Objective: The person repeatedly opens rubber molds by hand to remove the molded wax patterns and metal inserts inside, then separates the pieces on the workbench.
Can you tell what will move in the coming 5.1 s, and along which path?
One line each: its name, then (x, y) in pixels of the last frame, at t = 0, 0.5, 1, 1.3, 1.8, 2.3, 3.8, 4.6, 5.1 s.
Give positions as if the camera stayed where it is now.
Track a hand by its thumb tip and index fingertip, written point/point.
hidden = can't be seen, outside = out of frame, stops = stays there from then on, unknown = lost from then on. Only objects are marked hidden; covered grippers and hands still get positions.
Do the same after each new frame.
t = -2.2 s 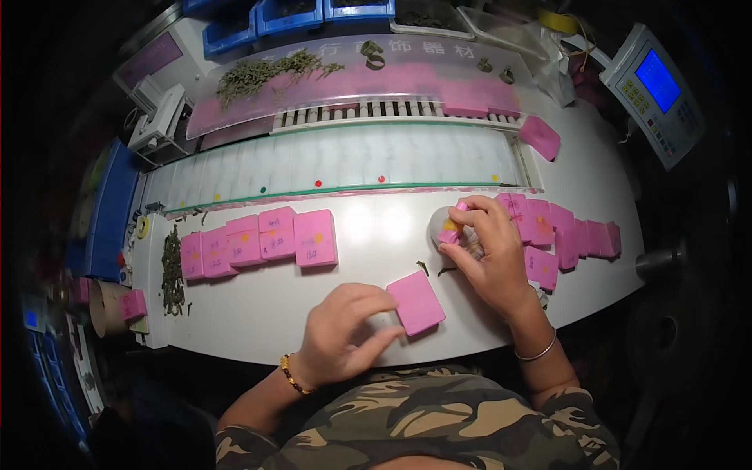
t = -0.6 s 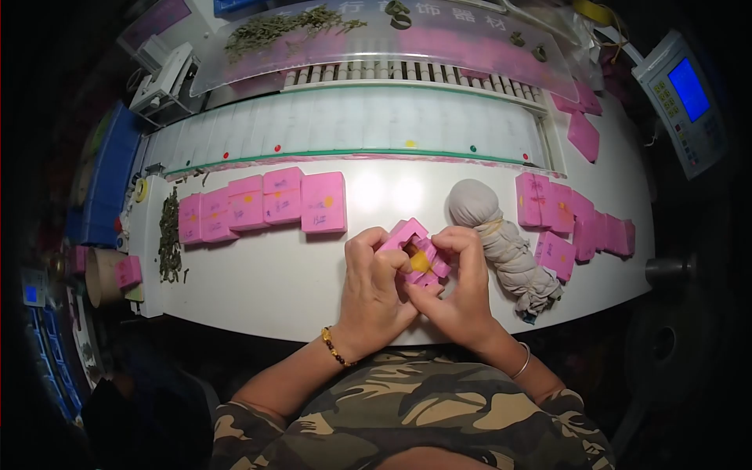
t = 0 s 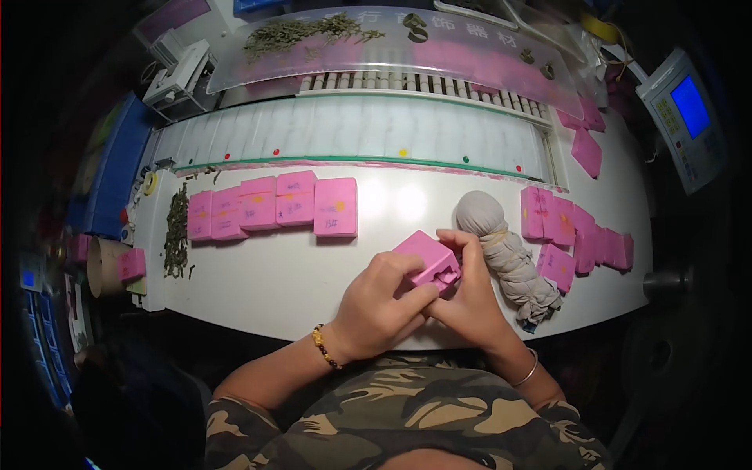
pink rubber mold: (425, 260) (410, 248) (361, 200) (255, 121) (199, 131) stops
pink rubber mold: (336, 207) (336, 207) (336, 207) (336, 207) (360, 221) (405, 268) (391, 254) (398, 262) (394, 256)
pink and yellow core half: hidden hidden hidden hidden hidden hidden (411, 275) (424, 200) (428, 218)
pink and yellow core half: hidden hidden hidden hidden hidden hidden (391, 249) (433, 181) (432, 194)
dark green wax ring: hidden hidden hidden hidden hidden hidden (401, 262) (432, 188) (433, 205)
grey cloth powder bag: (505, 255) (505, 255) (505, 255) (505, 255) (505, 255) (505, 255) (505, 255) (505, 255) (486, 240)
left hand: (422, 309)/(434, 288) (402, 262)/(384, 228) (387, 227)/(367, 189) (272, 126)/(252, 116) (342, 194)/(339, 154) (385, 292)/(397, 253) (402, 295)/(400, 230) (410, 302)/(400, 230) (401, 296)/(401, 215)
right hand: (413, 293)/(441, 239) (414, 266)/(429, 233) (421, 236)/(429, 215) (367, 255)/(381, 192) (371, 244)/(372, 210) (426, 280)/(417, 266) (386, 279)/(418, 253) (420, 211)/(453, 184) (480, 258)/(493, 190)

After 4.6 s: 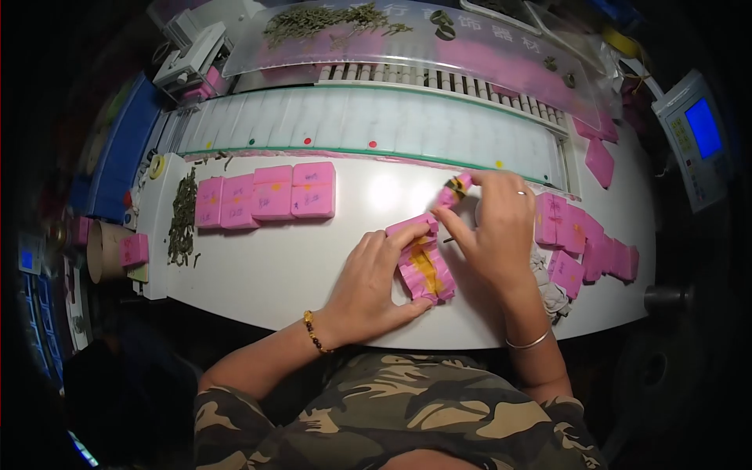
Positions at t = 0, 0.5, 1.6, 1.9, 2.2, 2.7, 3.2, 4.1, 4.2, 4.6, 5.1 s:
pink rubber mold: (422, 262) (419, 255) (424, 271) (442, 298) stops
pink and yellow core half: (445, 200) (447, 218) (447, 218) (447, 218) (448, 221) (438, 208) (443, 273) (425, 237) (384, 203) (419, 258) (412, 249)
pink and yellow core half: (462, 182) (460, 196) (460, 196) (468, 203) (476, 210) (488, 223) (484, 269) (501, 261) (517, 251) (501, 241) (494, 248)
dark green wax ring: (455, 188) (453, 205) (453, 205) (453, 205) (462, 216) (448, 209) (462, 269) (474, 251) (492, 242) (466, 228) (468, 235)
grey cloth powder bag: (535, 264) (509, 245) (531, 241) (538, 242) stops
left hand: (426, 302)/(422, 229) (417, 295)/(423, 214) (420, 306)/(426, 244) (430, 339)/(438, 335) (434, 251)/(429, 218) (432, 222)/(436, 195) (438, 287)/(451, 260) (414, 243)/(421, 224) (364, 211)/(378, 193) (449, 258)/(447, 259) (439, 259)/(440, 236)
right hand: (441, 211)/(476, 185) (496, 261)/(514, 194) (531, 246)/(503, 207) (479, 213)/(466, 185) (476, 217)/(472, 200) (475, 237)/(483, 214) (455, 281)/(457, 266) (470, 259)/(475, 249) (496, 241)/(497, 235) (477, 227)/(460, 209) (469, 239)/(454, 206)

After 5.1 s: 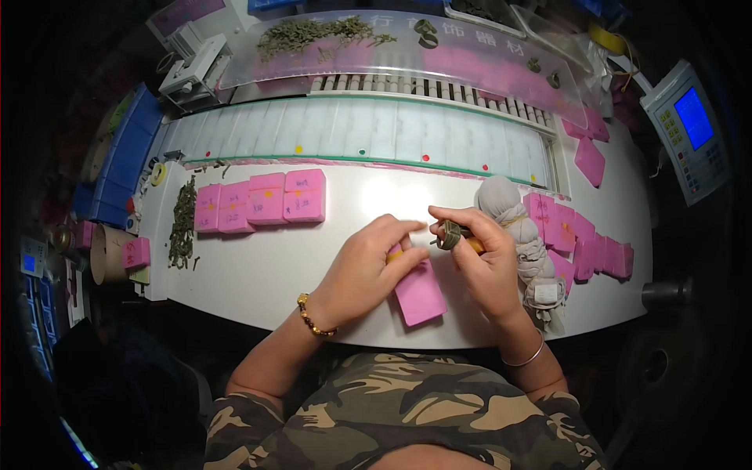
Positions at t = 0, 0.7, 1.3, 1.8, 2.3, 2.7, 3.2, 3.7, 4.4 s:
pink rubber mold: (418, 294) (413, 294) (409, 225) stops
pink and yellow core half: (397, 249) (348, 226) (314, 217) (207, 198) (131, 135) (282, 159) (429, 235) (428, 247) (444, 238)
pink and yellow core half: (474, 246) hidden hidden (463, 178) (448, 210) (437, 211) (458, 235) (454, 253) (449, 259)
dark green wax ring: (450, 234) (357, 188) (339, 194) (209, 146) hidden hidden hidden hidden hidden
left hand: (422, 258)/(423, 236) (341, 190)/(367, 188) (338, 208)/(343, 182) (203, 155)/(221, 148) (115, 118)/(118, 118) (280, 162)/(287, 138) (430, 258)/(436, 221) (433, 265)/(438, 232) (440, 258)/(453, 232)
right hand: (450, 238)/(435, 206) (421, 327)/(424, 261) (419, 180)/(424, 203) (455, 175)/(451, 159) (443, 222)/(436, 196) (445, 219)/(428, 181) (457, 253)/(468, 223) (457, 264)/(469, 251) (428, 270)/(442, 223)

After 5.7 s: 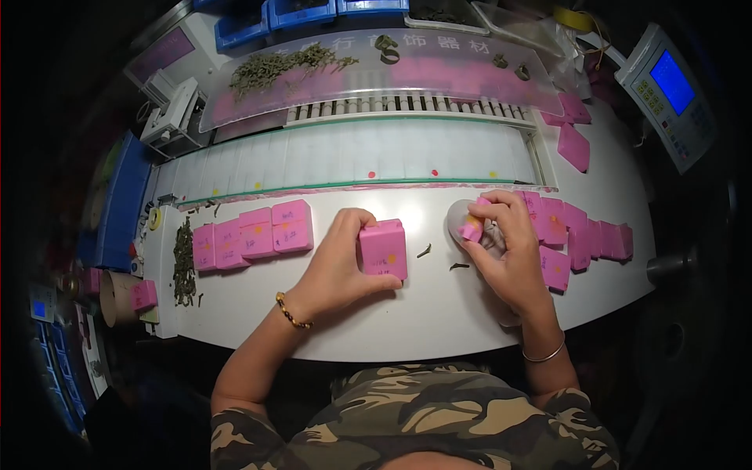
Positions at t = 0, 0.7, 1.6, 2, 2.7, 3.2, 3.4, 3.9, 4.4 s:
pink rubber mold: (383, 250) (397, 279) (400, 275) (401, 278) (397, 276) (391, 261) (386, 271) (277, 152) (167, 179)
pink and yellow core half: (470, 230) (430, 296) (421, 299) (423, 300) hidden hidden hidden hidden hidden
pink and yellow core half: (479, 209) (434, 269) (414, 279) (417, 281) hidden hidden hidden hidden hidden
left hand: (395, 284)/(375, 229) (395, 307)/(401, 284) (426, 312)/(399, 285) (424, 314)/(409, 287) (399, 298)/(388, 278) (381, 260)/(363, 233) (417, 294)/(389, 256) (286, 155)/(269, 147) (293, 245)/(286, 192)
right hand: (469, 243)/(475, 210) (424, 313)/(437, 250) (411, 310)/(429, 271) (414, 305)/(430, 268) (408, 321)/(408, 250) (402, 267)/(420, 249) (411, 257)/(429, 249) (420, 294)/(413, 276) (406, 258)/(407, 217)

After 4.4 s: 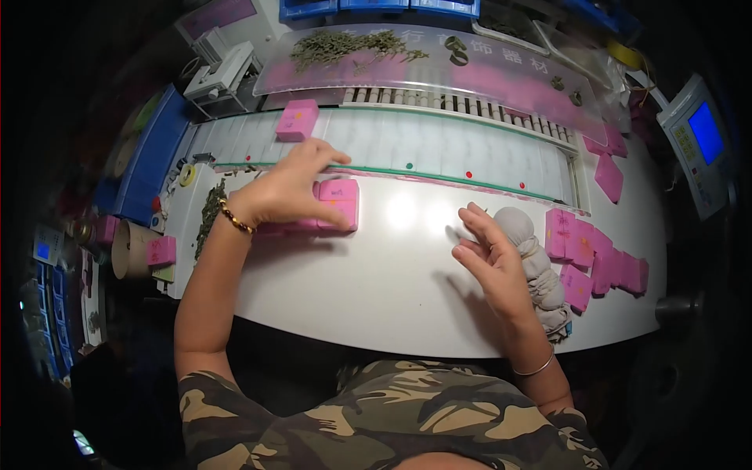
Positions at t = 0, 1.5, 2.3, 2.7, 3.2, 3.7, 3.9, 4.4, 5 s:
pink rubber mold: (337, 204) (443, 266) (438, 248) (441, 264) (442, 265) (442, 264) (445, 249) (441, 264) (450, 297)
dark green wax ring: hidden (443, 265) (442, 262) (471, 239) (462, 214) (462, 214) (462, 214) (462, 214) hidden
pink and yellow core half: hidden (441, 279) (460, 261) (471, 251) (459, 225) (459, 225) (459, 225) (459, 225) (459, 231)
pink and yellow core half: hidden (446, 254) (462, 238) (471, 230) (465, 206) (465, 206) (465, 206) (465, 206) hidden
grey cloth powder bag: (533, 269) (533, 269) (533, 269) (533, 269) (533, 269) (546, 227) (493, 269) (512, 272) (549, 258)
left hand: (341, 223)/(341, 169) (422, 250)/(440, 247) (437, 303)/(451, 232) (446, 304)/(449, 225) (441, 307)/(446, 222) (439, 306)/(448, 222) (439, 295)/(453, 218) (439, 305)/(448, 223) (447, 316)/(456, 294)
right hand: (452, 254)/(457, 215) (453, 316)/(444, 303) (422, 268)/(458, 211) (470, 261)/(472, 228) (488, 248)/(488, 204) (530, 235)/(544, 184) (450, 278)/(431, 246) (491, 276)/(471, 243) (469, 228)/(461, 214)

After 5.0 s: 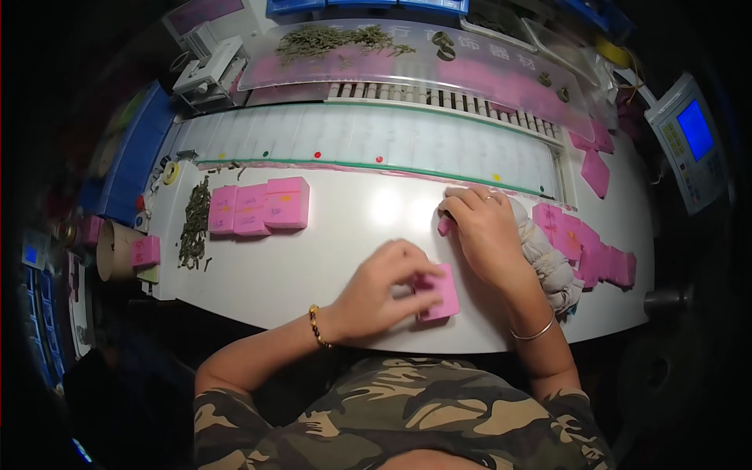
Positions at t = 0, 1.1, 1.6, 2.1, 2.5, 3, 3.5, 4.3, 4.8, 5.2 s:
pink rubber mold: (437, 293) (440, 293) (440, 293) (440, 293) (440, 293) (440, 293) (440, 293) (436, 291) (423, 231) (414, 230)
dark green wax ring: hidden (464, 227) (450, 241) (449, 222) (436, 209) (440, 214) (447, 247) (476, 216) (468, 220) (463, 216)
pink and yellow core half: (445, 226) (434, 225) (431, 233) (427, 242) (431, 243) (420, 231) hidden hidden hidden hidden
pink and yellow core half: hidden (478, 227) (467, 241) (466, 232) (511, 201) (489, 238) hidden hidden hidden hidden
left hand: (435, 311)/(444, 289) (421, 207)/(439, 210) (452, 256)/(456, 229) (449, 230)/(456, 220) (417, 193)/(442, 193) (439, 213)/(447, 201) (436, 256)/(466, 228) (438, 316)/(435, 257) (419, 203)/(403, 224) (400, 184)/(387, 197)
right hand: (455, 223)/(447, 208) (478, 236)/(471, 225) (468, 237)/(465, 235) (478, 224)/(484, 236) (532, 201)/(512, 194) (464, 228)/(467, 222) (470, 233)/(460, 248) (493, 213)/(481, 223) (488, 215)/(475, 228) (481, 212)/(468, 224)

